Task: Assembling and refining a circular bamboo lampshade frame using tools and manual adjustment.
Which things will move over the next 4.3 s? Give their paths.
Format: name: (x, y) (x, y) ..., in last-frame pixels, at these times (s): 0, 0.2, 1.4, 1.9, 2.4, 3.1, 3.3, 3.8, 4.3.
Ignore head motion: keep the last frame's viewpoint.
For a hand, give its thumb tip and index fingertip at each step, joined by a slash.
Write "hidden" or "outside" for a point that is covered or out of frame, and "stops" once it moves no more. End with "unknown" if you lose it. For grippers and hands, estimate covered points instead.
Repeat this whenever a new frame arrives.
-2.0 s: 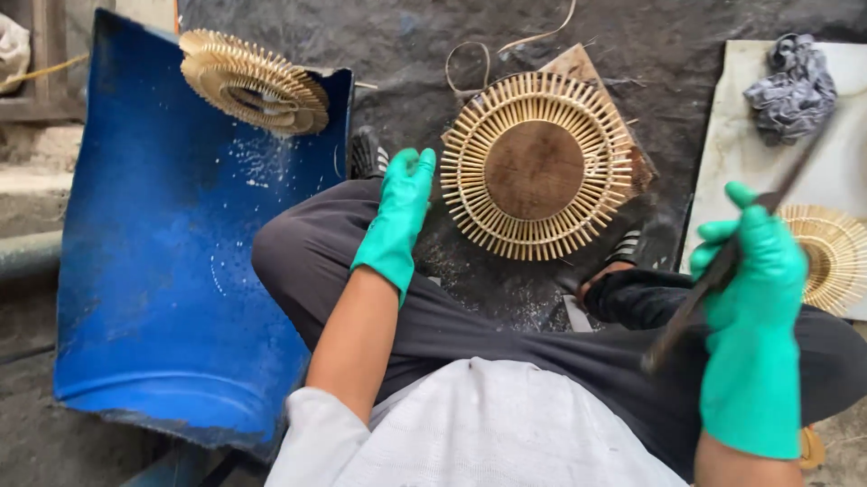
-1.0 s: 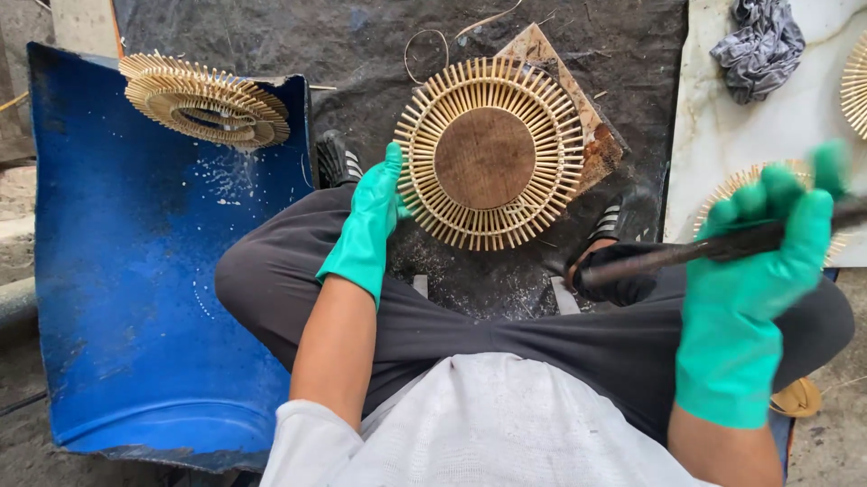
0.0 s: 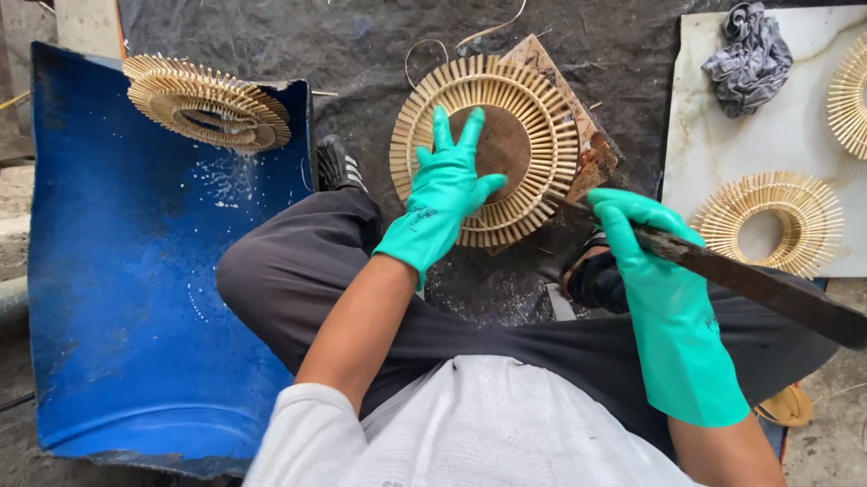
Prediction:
round bamboo spoke frame with wooden disc center: (484, 152) (489, 142) (508, 139) (513, 144) (515, 146) (510, 154) (506, 156) (496, 156) (485, 166)
long dark machete blade: (698, 261) (683, 248) (699, 265) (720, 264) (698, 257) (714, 252) (728, 254) (737, 214) (642, 141)
left hand: (500, 189)/(484, 112) (505, 188)/(492, 104) (506, 187)/(516, 104) (522, 187)/(508, 115) (506, 192)/(517, 118) (501, 199)/(515, 141) (494, 197)/(514, 147) (497, 202)/(497, 136) (382, 160)/(395, 166)
right hand: (605, 214)/(605, 204) (595, 211)/(596, 200) (608, 212)/(615, 201) (627, 210)/(631, 197) (613, 217)/(617, 203) (626, 207)/(630, 196) (637, 202)/(637, 190) (647, 171)/(642, 173) (594, 162)/(605, 185)

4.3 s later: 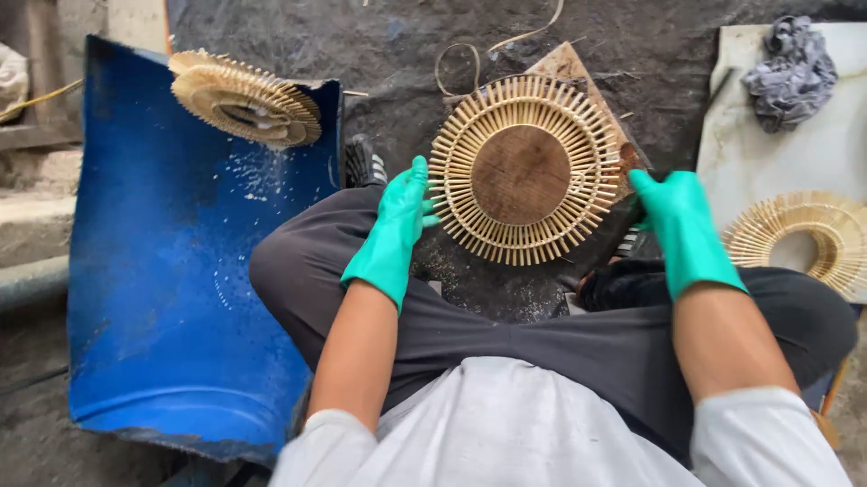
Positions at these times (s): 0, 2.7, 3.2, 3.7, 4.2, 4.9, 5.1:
round bamboo spoke frame with wooden disc center: (522, 172) (550, 178) (550, 178) (550, 178) (550, 178) (533, 178) (529, 178)
long dark machete blade: (684, 156) outside (667, 127) (633, 202) (674, 180) (697, 185) (690, 182)
short flat bamboo stick: hidden hidden (447, 107) (573, 213) (584, 186) (623, 198) (618, 201)
left hand: (418, 160)/(429, 168) (385, 153)/(360, 129) (448, 128)/(464, 111) (597, 237)/(609, 219) (579, 199)/(588, 178) (536, 228)/(534, 151) (533, 229)/(533, 151)
right hand: (632, 175)/(641, 199) outside (636, 217)/(610, 178) (608, 218)/(587, 224) (640, 206)/(630, 214) (669, 204)/(679, 208) (666, 207)/(678, 216)

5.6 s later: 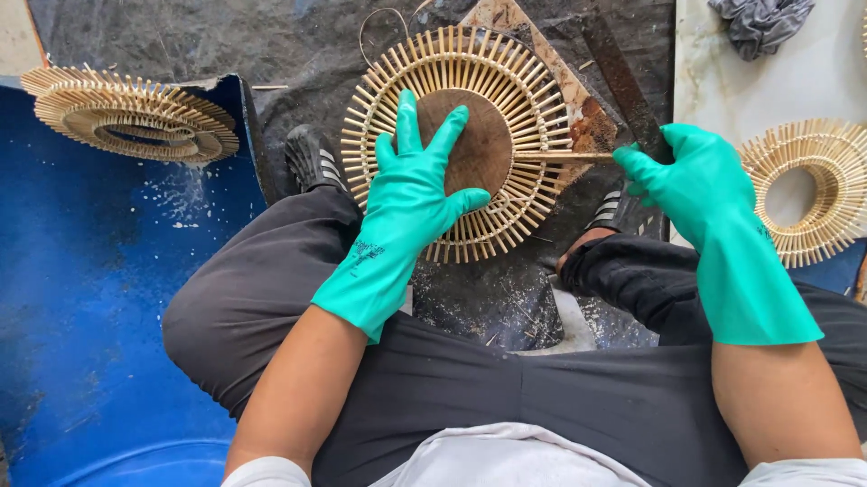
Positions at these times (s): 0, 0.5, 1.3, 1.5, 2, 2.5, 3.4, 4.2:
long dark machete blade: (646, 129) (673, 121) (646, 113) (644, 128) (732, 238) (671, 250) (688, 137) (689, 237)
short flat bamboo stick: (566, 157) (582, 143) (568, 147) (565, 151) (575, 201) (502, 231) (577, 145) (510, 220)
left hand: (481, 207)/(461, 114) (475, 205)/(465, 117) (474, 202)/(467, 111) (472, 203)/(468, 112) (477, 197)/(469, 117) (473, 195)/(471, 114) (478, 195)/(476, 111) (475, 195)/(482, 116)
right hand: (617, 153)/(637, 162) (641, 145)/(650, 151) (624, 148)/(636, 153) (616, 152)/(635, 159) (659, 200)/(649, 189) (582, 212)/(568, 198) (633, 148)/(638, 161) (594, 200)/(588, 184)

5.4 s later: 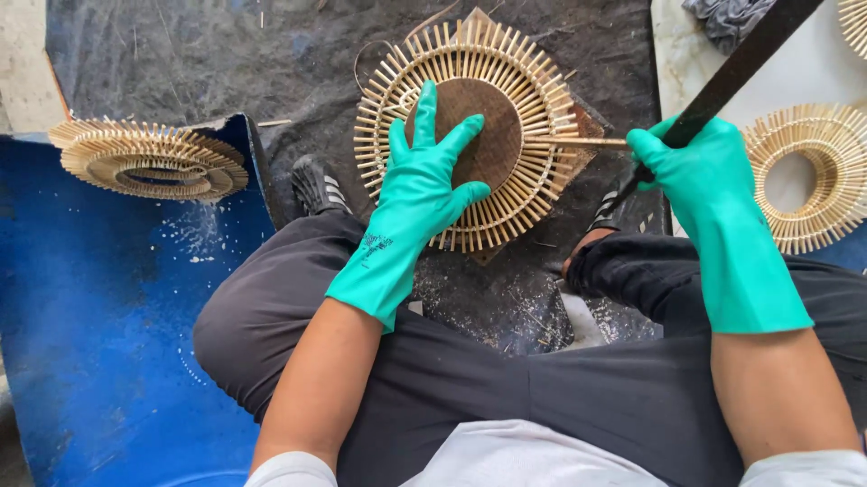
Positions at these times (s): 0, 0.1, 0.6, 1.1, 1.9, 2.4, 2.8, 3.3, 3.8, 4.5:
round bamboo spoke frame with wooden disc center: (466, 137) (465, 136) (467, 136) (466, 137) (468, 137) (468, 145) (477, 152) (477, 165) (477, 169) (478, 189)
long dark machete blade: (691, 122) (707, 129) (711, 152) (687, 117) (703, 146) (676, 117) (731, 119) (657, 82) hidden hidden
short flat bamboo stick: (580, 142) (583, 144) (569, 143) (577, 140) (565, 144) (574, 139) (625, 104) (581, 119) hidden hidden
left hand: (484, 196)/(478, 120) (483, 196)/(477, 120) (476, 197)/(485, 127) (488, 200)/(478, 112) (484, 198)/(489, 120) (484, 206)/(485, 125) (510, 192)/(517, 117) (513, 181)/(502, 110) (507, 160)/(480, 109) (459, 98)/(445, 99)
right hand: (632, 137)/(638, 144) (644, 139)/(646, 145) (656, 127)/(655, 126) (625, 135)/(633, 149) (646, 127)/(641, 128) (625, 132)/(635, 145) (671, 118)/(671, 135) (607, 115)/(626, 135) (564, 175)/(583, 157) (480, 116)/(509, 114)

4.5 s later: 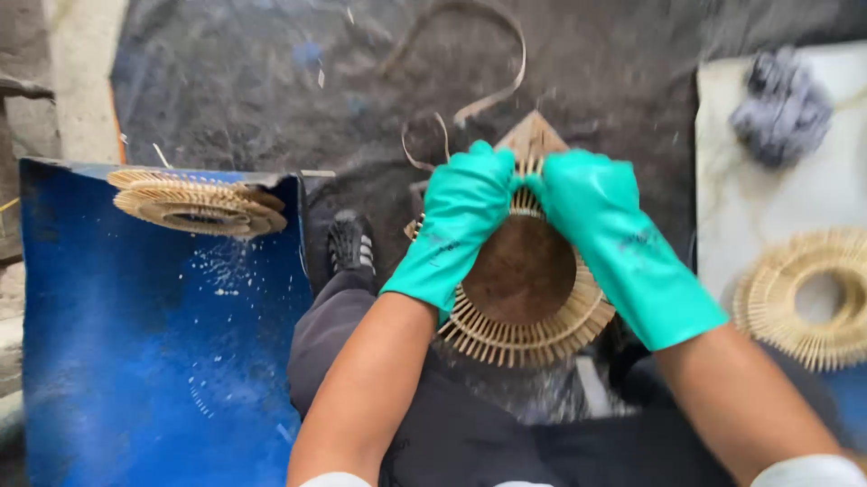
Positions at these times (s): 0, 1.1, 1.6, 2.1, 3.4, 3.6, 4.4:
round bamboo spoke frame with wooden disc center: (518, 264) (527, 254) (530, 252) (517, 236) (520, 220) (523, 216) (509, 239)
left hand: (508, 173)/(494, 173) (521, 244)/(502, 163) (489, 205)/(478, 171) (462, 176)/(463, 143) (447, 175)/(437, 144) (435, 176)/(431, 144) (495, 244)/(482, 153)
right hand: (527, 193)/(557, 193) (543, 179)/(580, 181) (566, 148)/(595, 150) (620, 133)/(646, 145) (726, 102)/(720, 134) (760, 97)/(747, 125) (535, 164)/(570, 166)

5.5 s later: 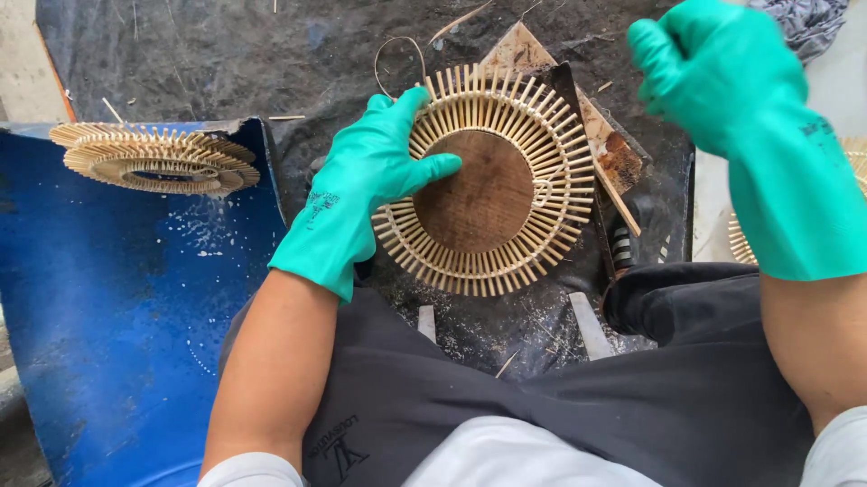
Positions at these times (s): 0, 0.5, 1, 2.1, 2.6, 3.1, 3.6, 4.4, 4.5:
round bamboo spoke frame with wooden disc center: (474, 185) (475, 189) (468, 191) (496, 186) (487, 174) (489, 160) (491, 164) (487, 199) (487, 199)
short flat bamboo stick: (614, 193) (614, 193) (614, 193) (614, 193) (614, 193) (614, 193) (614, 193) (617, 125) (650, 112)
left hand: (449, 170)/(416, 88) (442, 176)/(412, 99) (452, 198)/(426, 89) (469, 202)/(422, 99) (460, 204)/(406, 107) (434, 182)/(360, 126) (371, 169)/(374, 175) (401, 194)/(347, 145) (402, 188)/(349, 139)
right hand: (637, 32)/(648, 58) (510, 92)/(545, 92) (556, 121)/(585, 128) (602, 148)/(632, 156) (570, 139)/(599, 156) (555, 188)/(599, 201) (630, 106)/(647, 127) (617, 180)/(647, 136) (636, 161)/(628, 154)

